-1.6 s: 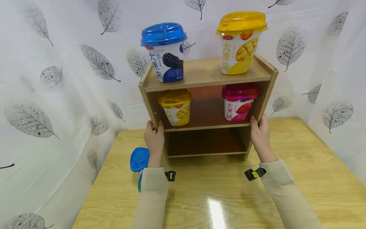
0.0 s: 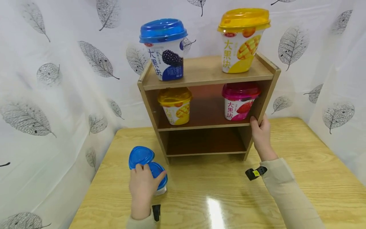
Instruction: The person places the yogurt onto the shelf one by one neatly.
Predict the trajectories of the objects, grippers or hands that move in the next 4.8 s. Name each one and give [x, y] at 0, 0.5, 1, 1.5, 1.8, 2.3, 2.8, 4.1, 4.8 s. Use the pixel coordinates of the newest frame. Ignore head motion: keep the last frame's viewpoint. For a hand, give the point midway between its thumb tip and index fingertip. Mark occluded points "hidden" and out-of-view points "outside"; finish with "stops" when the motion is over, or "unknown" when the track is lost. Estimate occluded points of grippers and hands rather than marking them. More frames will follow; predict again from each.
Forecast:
blue-lidded blackberry yogurt cup: [157, 177] [159, 177] [160, 178] [158, 177] [159, 177] [160, 173] [161, 173] [181, 174] [182, 174]
left hand: [156, 170] [160, 172] [160, 170] [154, 173] [154, 173] [154, 173] [151, 171] [171, 174] [180, 179]

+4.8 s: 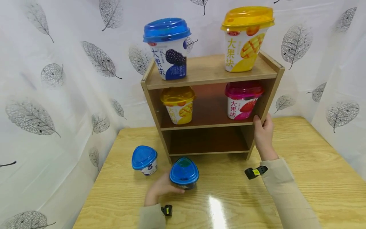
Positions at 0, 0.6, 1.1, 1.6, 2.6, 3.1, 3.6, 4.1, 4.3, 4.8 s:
blue-lidded blackberry yogurt cup: [185, 174] [185, 173] [185, 171] [185, 164] [179, 149] [177, 149] [177, 148] [178, 146] stops
left hand: [183, 178] [184, 177] [184, 174] [184, 166] [175, 153] stops
right hand: [257, 112] [257, 112] [257, 113] [257, 113] [256, 113] [254, 118] [252, 131] [252, 137] stops

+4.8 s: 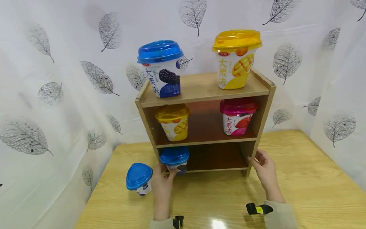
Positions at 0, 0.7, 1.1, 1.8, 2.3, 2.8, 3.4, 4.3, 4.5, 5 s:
left hand: [171, 167] [172, 166] [171, 167] [176, 168] [180, 167] [182, 167] [158, 168] [147, 174] [147, 175] [149, 179]

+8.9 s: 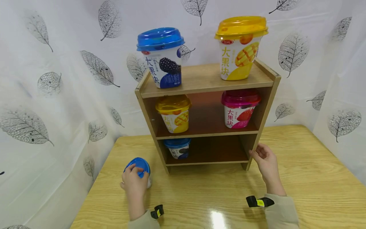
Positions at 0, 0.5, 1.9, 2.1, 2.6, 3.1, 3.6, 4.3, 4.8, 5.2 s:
blue-lidded blackberry yogurt cup: [138, 172] [141, 173] [142, 176] [143, 176] stops
left hand: [145, 173] [145, 169] [132, 169] [132, 170] [133, 170] [135, 169] [137, 180] [145, 176] stops

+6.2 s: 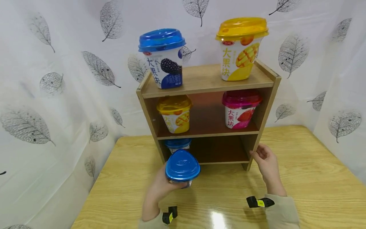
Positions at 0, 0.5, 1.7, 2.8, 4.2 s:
blue-lidded blackberry yogurt cup: [182, 168] [195, 162] [202, 158] [224, 151] [229, 148]
left hand: [182, 170] [194, 165] [200, 163] [220, 153] unknown

